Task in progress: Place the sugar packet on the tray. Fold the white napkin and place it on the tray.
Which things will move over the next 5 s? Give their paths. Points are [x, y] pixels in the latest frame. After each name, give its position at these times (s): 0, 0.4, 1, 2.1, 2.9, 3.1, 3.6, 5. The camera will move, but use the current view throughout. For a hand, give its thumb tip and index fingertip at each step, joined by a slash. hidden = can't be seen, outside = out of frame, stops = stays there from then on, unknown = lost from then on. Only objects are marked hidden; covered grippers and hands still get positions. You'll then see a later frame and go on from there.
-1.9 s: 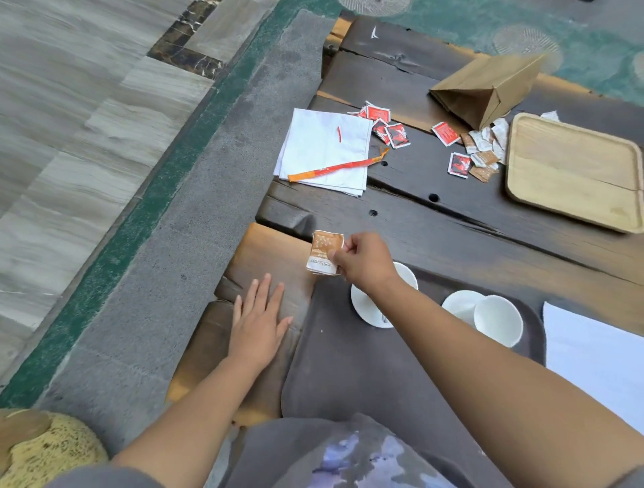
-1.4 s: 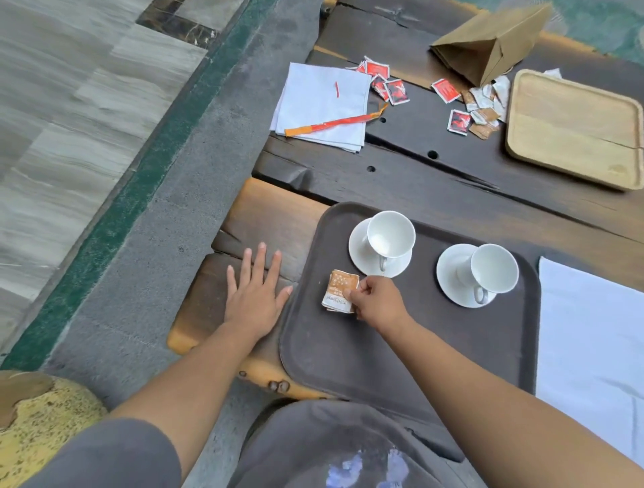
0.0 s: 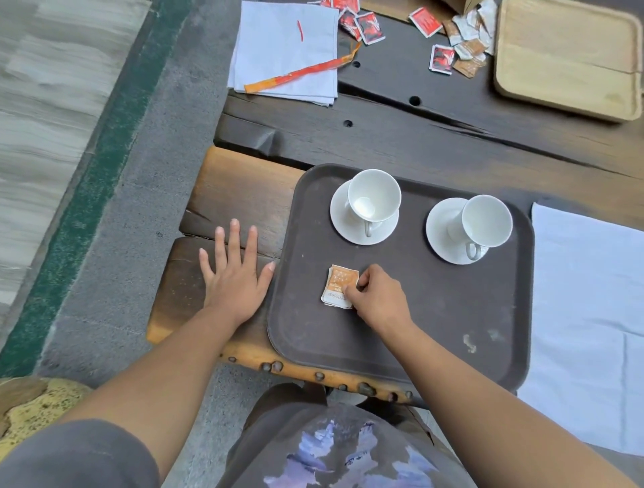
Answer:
white cloth napkin: [592, 327] [592, 327] [592, 327] [592, 327] [574, 316] [564, 312] [567, 317] [606, 323]
left hand: [270, 261]/[249, 227] [271, 263]/[253, 225] [362, 286]/[354, 272] [577, 362]/[560, 340] [576, 433]/[565, 385] [534, 450]/[540, 387] [529, 436]/[538, 412] [608, 325]/[601, 329]
right hand: [350, 287]/[361, 288] [354, 290]/[368, 288] [431, 301]/[436, 284] [641, 374]/[636, 349] outside outside outside outside

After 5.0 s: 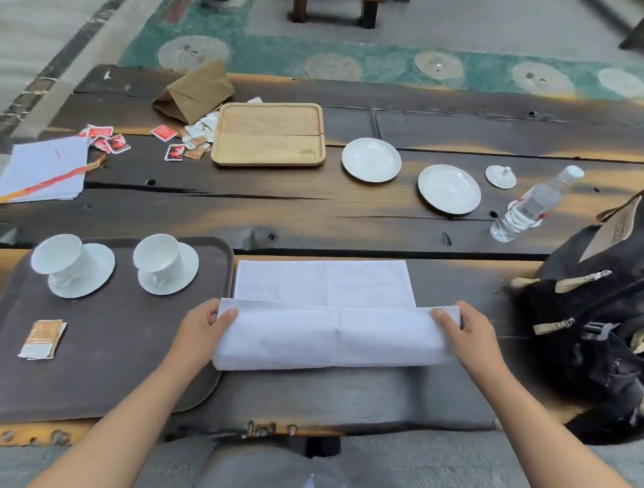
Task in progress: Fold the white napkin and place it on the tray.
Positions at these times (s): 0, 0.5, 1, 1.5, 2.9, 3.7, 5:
white cloth napkin: [332, 317] [328, 312] [328, 316] [348, 316] [347, 317] [353, 320] [304, 304]
left hand: [234, 311]/[237, 316] [241, 269]/[239, 279] [244, 270]/[234, 273] [267, 268]/[255, 270] [412, 264]/[411, 260] [424, 262]/[426, 264] [264, 249]/[275, 256]
right hand: [437, 311]/[459, 331] [417, 263]/[429, 273] [407, 265]/[416, 271] [425, 267]/[433, 275] [445, 329]/[453, 336] [442, 339]/[448, 344] [291, 336]/[296, 343]

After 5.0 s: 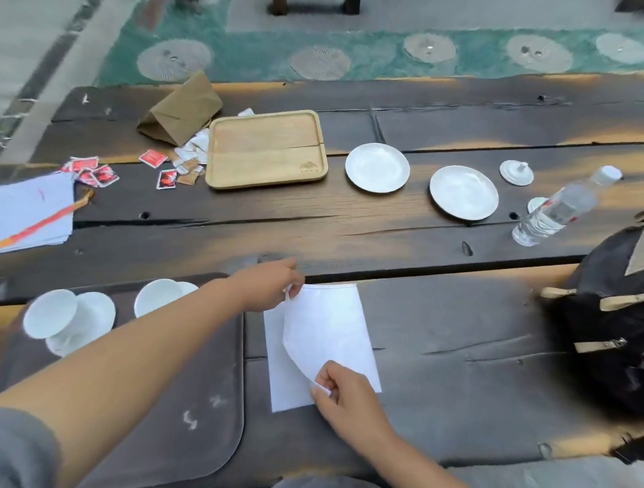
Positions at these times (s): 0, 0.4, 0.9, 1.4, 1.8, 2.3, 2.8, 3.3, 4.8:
white cloth napkin: [324, 340] [317, 345] [315, 345] [312, 345] [315, 348] [316, 349] [326, 356] [325, 354] [325, 337]
left hand: [276, 288]/[289, 295] [255, 309]/[268, 312] [252, 308]/[267, 307] [267, 356]/[268, 335] [278, 405]/[271, 394] [279, 403]/[270, 413] [280, 407]/[281, 396] [274, 403]/[282, 385] [275, 349]/[270, 361]
right hand: [317, 389]/[324, 398] [291, 393]/[296, 397] [284, 396]/[289, 395] [344, 365]/[342, 368] [376, 374]/[382, 375] [376, 381]/[382, 384] [387, 390]/[387, 380] [385, 385]/[378, 379] [376, 339]/[377, 343]

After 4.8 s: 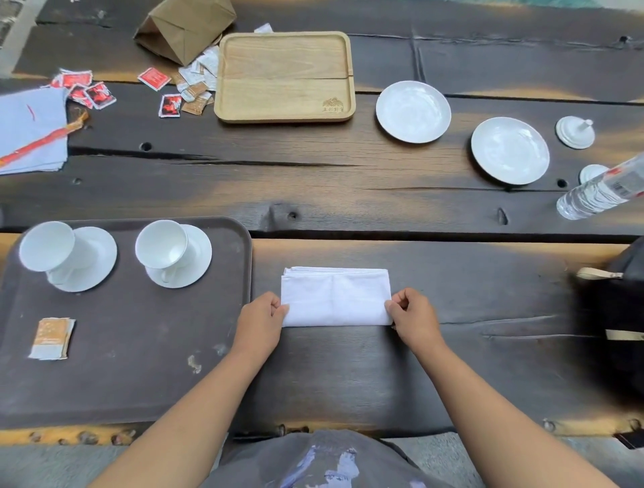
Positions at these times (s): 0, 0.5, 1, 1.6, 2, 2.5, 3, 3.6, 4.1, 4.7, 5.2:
white cloth napkin: [336, 297] [336, 296] [337, 296] [345, 292] [369, 288] [426, 299] [416, 312] [314, 336] [80, 315] [15, 322] [80, 326]
left hand: [283, 305]/[277, 316] [285, 302]/[278, 311] [288, 297]/[280, 304] [297, 294]/[288, 298] [308, 288]/[308, 279] [316, 287]/[340, 287] [303, 307]/[318, 295] [187, 336]/[206, 327] outside outside [2, 326]/outside
right hand: [390, 304]/[391, 308] [393, 303]/[396, 306] [392, 297]/[398, 300] [398, 290]/[406, 291] [436, 287]/[433, 289] [530, 294]/[525, 293] [532, 306]/[530, 316] [430, 321]/[424, 326] [183, 291]/[172, 306] [110, 305]/[93, 318] [162, 307]/[158, 315]

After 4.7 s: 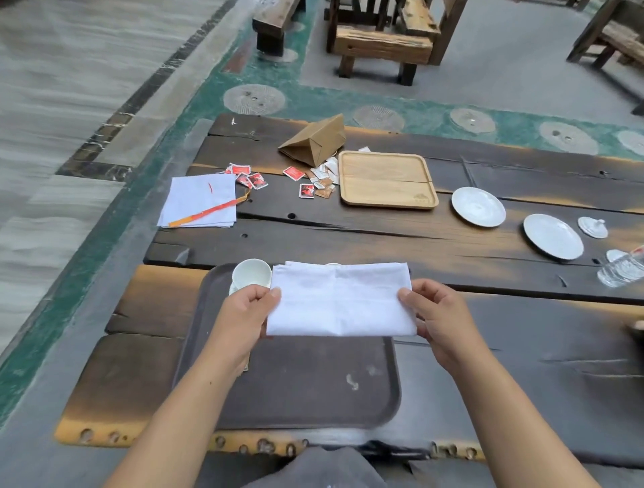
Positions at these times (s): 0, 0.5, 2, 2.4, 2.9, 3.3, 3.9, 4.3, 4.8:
white cloth napkin: [340, 299] [338, 319] [337, 375] [337, 368] [338, 363] stops
left hand: [279, 291]/[275, 310] [286, 314]/[280, 324] [294, 366]/[290, 373] [294, 362]/[288, 368] [296, 353]/[289, 361] [296, 354]/[290, 362] [297, 356]/[289, 365] [296, 355]/[286, 364] [294, 357]/[289, 357]
right hand: [399, 292]/[399, 296] [389, 309]/[390, 313] [384, 372]/[386, 376] [384, 363]/[387, 367] [387, 354]/[389, 361] [390, 352]/[393, 360] [389, 354]/[394, 357] [388, 351]/[395, 352] [377, 350]/[382, 346]

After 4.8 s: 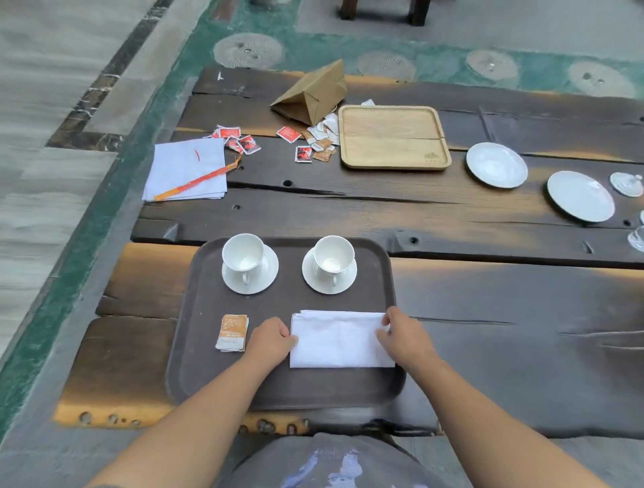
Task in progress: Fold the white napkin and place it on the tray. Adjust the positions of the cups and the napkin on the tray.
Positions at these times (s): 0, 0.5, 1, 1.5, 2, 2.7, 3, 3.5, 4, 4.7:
left hand: [292, 338]/[286, 338] [294, 324]/[293, 317] [312, 323]/[307, 311] [264, 319]/[258, 309] [207, 309]/[203, 303] [214, 282]/[213, 277] [222, 270]/[220, 271] [224, 273]/[222, 276] stops
right hand: [380, 328]/[386, 324] [359, 328]/[368, 317] [365, 325]/[369, 313] [312, 317]/[321, 309] [260, 312]/[272, 302] [271, 276]/[279, 277] [273, 270]/[281, 270] [275, 273]/[279, 274] [273, 272]/[275, 273] [272, 280]/[276, 283]

